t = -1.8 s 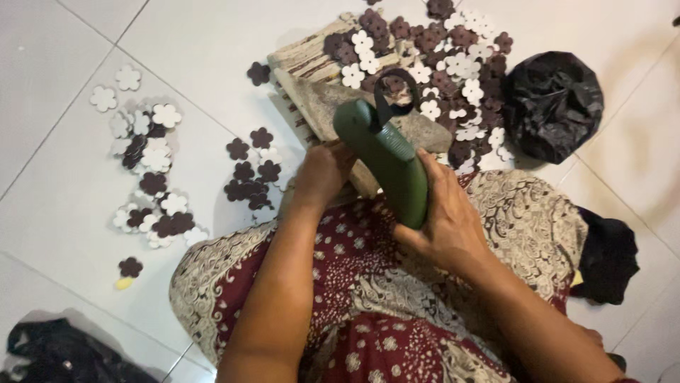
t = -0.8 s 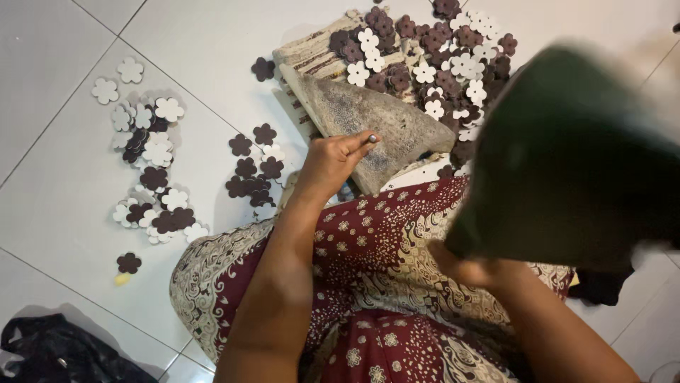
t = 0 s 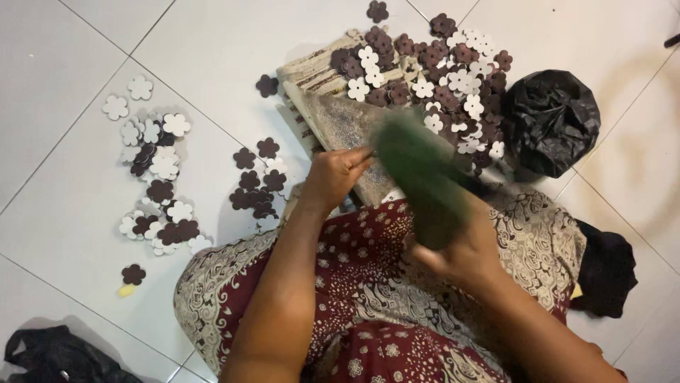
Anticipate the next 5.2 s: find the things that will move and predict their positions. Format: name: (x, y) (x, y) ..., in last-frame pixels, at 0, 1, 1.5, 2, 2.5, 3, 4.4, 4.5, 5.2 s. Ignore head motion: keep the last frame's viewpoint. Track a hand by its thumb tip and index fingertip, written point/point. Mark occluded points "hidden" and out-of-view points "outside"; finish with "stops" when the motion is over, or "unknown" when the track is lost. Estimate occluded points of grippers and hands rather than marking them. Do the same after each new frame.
green plastic shoe last: (427, 179) (412, 124) (403, 122) (403, 122) (403, 122) (403, 122) (407, 118) stops
thin metal hole punch: (372, 154) (372, 152) (361, 144) (333, 130) (270, 108) (272, 108) (347, 140) (349, 140) (368, 151)
left hand: (370, 160)/(373, 157) (373, 160)/(378, 146) (368, 151)/(372, 137) (347, 128)/(345, 129) (281, 109)/(274, 91) (281, 108)/(274, 92) (356, 147)/(357, 139) (359, 146)/(359, 137) (369, 159)/(371, 149)
right hand: (415, 249)/(441, 179) (407, 198)/(448, 134) (384, 167)/(405, 138) (379, 161)/(392, 143) (418, 125)/(426, 108) (296, 205)/(289, 191) (412, 166)/(441, 132) (412, 166)/(440, 132) (399, 181)/(440, 118)

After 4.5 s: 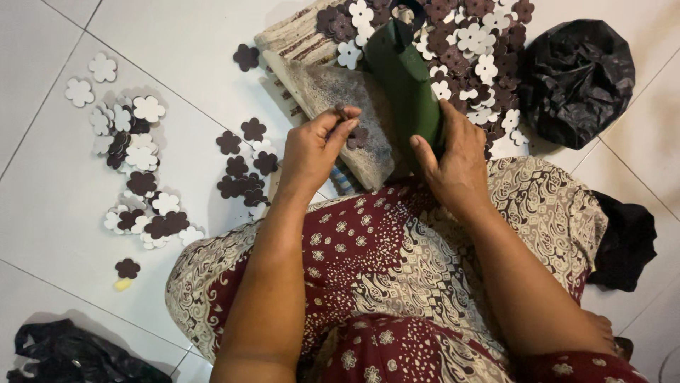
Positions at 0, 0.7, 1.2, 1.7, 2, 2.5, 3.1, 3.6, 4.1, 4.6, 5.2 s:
green plastic shoe last: (407, 88) (406, 89) (571, 161) (410, 151) (588, 216) (440, 137) (420, 153) (408, 139) (408, 89) (418, 99) (418, 99)
thin metal hole punch: (343, 115) (365, 127) (370, 127) (372, 126) (373, 126) (372, 125) (372, 126) (364, 125) (355, 123) (354, 125) (338, 114)
brown flower cutout: (357, 137) hidden hidden hidden hidden hidden hidden hidden (373, 134) (377, 145) (367, 151)
left hand: (355, 122)/(355, 111) (367, 136)/(368, 124) (371, 133)/(364, 142) (367, 136)/(365, 132) (372, 134)/(373, 129) (372, 132)/(370, 123) (368, 137)/(366, 126) (363, 136)/(374, 124) (365, 130)/(366, 117) (368, 133)/(365, 127) (353, 120)/(355, 114)
right hand: (414, 141)/(447, 101) (401, 158)/(446, 84) (422, 220)/(433, 178) (416, 232)/(454, 149) (419, 234)/(441, 176) (428, 234)/(469, 162) (415, 239)/(464, 149) (413, 212)/(450, 136) (397, 150)/(434, 97) (383, 153)/(395, 129) (379, 152)/(385, 130)

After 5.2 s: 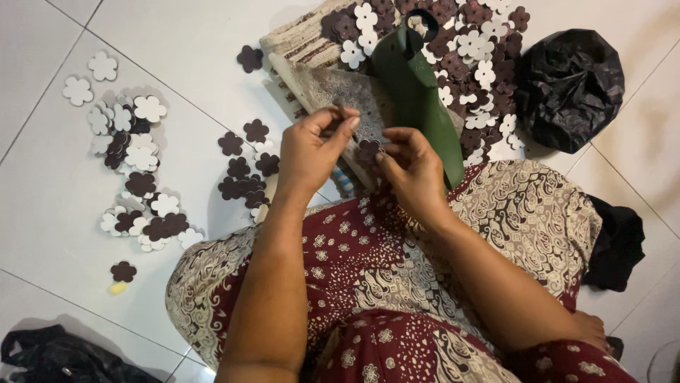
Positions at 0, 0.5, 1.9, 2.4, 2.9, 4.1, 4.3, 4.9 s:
thin metal hole punch: (340, 117) (345, 121) (343, 131) (342, 133) (343, 130) (349, 123) (349, 123) (360, 127)
left hand: (355, 123)/(357, 117) (354, 127)/(352, 127) (365, 146)/(367, 138) (364, 142)/(364, 138) (358, 135)/(361, 132) (366, 130)/(368, 122) (365, 130)/(368, 122) (370, 135)/(375, 126)
right hand: (380, 155)/(385, 134) (366, 160)/(369, 146) (378, 150)/(381, 145) (388, 145)/(383, 144) (378, 148)/(384, 133) (381, 187)/(383, 176) stops

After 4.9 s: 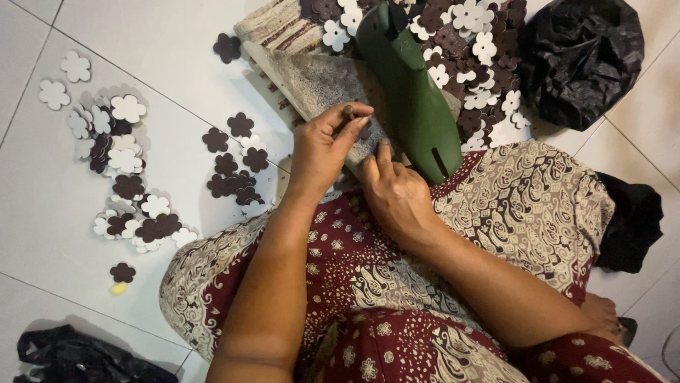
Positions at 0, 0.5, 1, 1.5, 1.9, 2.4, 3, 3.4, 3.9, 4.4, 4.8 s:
green plastic shoe last: (412, 90) (403, 75) (412, 88) (413, 143) (651, 138) (426, 141) (422, 84) (406, 75) stops
thin metal hole punch: (351, 114) (366, 119) (373, 119) (375, 120) (377, 121) (379, 120) (369, 116) (358, 117) (351, 112) (349, 112) (364, 119)
brown flower cutout: (362, 129) hidden hidden hidden hidden hidden hidden (378, 130) (378, 136) (377, 138) (395, 127)
left hand: (362, 122)/(367, 111) (372, 126)/(377, 109) (373, 124)/(377, 106) (369, 128)/(375, 114) (383, 126)/(389, 109) (377, 129)/(380, 112) (370, 129)/(370, 114) (371, 124)/(375, 108) (369, 120)/(369, 112) (359, 114)/(367, 123) (376, 123)/(385, 115)
right hand: (378, 178)/(379, 165) (398, 142)/(434, 88) (420, 181)/(458, 87) (425, 230)/(454, 150) (444, 234)/(494, 162) (433, 224)/(486, 143) (415, 178)/(463, 91) (391, 145)/(415, 103) (388, 140)/(401, 114) (394, 140)/(404, 113) (408, 134)/(416, 102)

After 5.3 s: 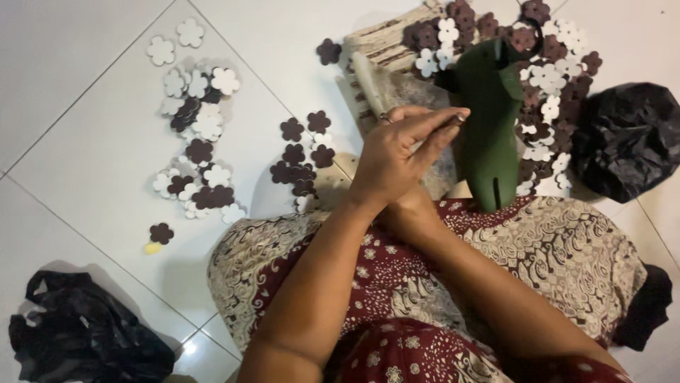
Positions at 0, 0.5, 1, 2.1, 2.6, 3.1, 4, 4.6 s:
green plastic shoe last: (490, 122) (490, 122) (490, 122) (485, 113) (484, 111) (483, 115) (491, 119) (464, 169)
thin metal hole punch: (457, 119) (409, 96) (366, 76) (403, 117) (400, 120) (407, 126) (427, 148) (423, 144)
left hand: (453, 137)/(460, 113) (429, 109)/(435, 91) (375, 83)/(381, 67) (410, 134)/(414, 108) (407, 134)/(413, 108) (413, 137)/(422, 125) (414, 158)/(435, 145) (410, 163)/(417, 155)
right hand: (371, 189)/(370, 184) (309, 190)/(307, 174) (336, 177)/(338, 166) (471, 163)/(505, 132) (459, 164)/(506, 128) (457, 166)/(504, 129) (465, 199)/(522, 124) (451, 243)/(495, 171)

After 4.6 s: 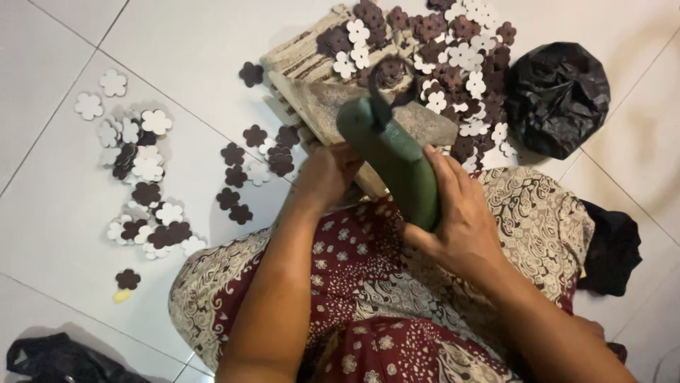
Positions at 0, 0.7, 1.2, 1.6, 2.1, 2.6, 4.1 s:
green plastic shoe last: (395, 160) (484, 113) (399, 146) (450, 158) (519, 131) (411, 159) (404, 102)
left hand: (361, 161)/(366, 153) (365, 150)/(372, 137) (367, 152)/(372, 142) (371, 152)/(378, 132) (373, 147)/(380, 137) (364, 149)/(374, 136) (364, 140)/(370, 129)
right hand: (411, 231)/(433, 155) (439, 230)/(486, 155) (411, 230)/(445, 146) (421, 228)/(452, 155) (451, 242)/(500, 173) (413, 236)/(446, 158) (404, 167)/(439, 101)

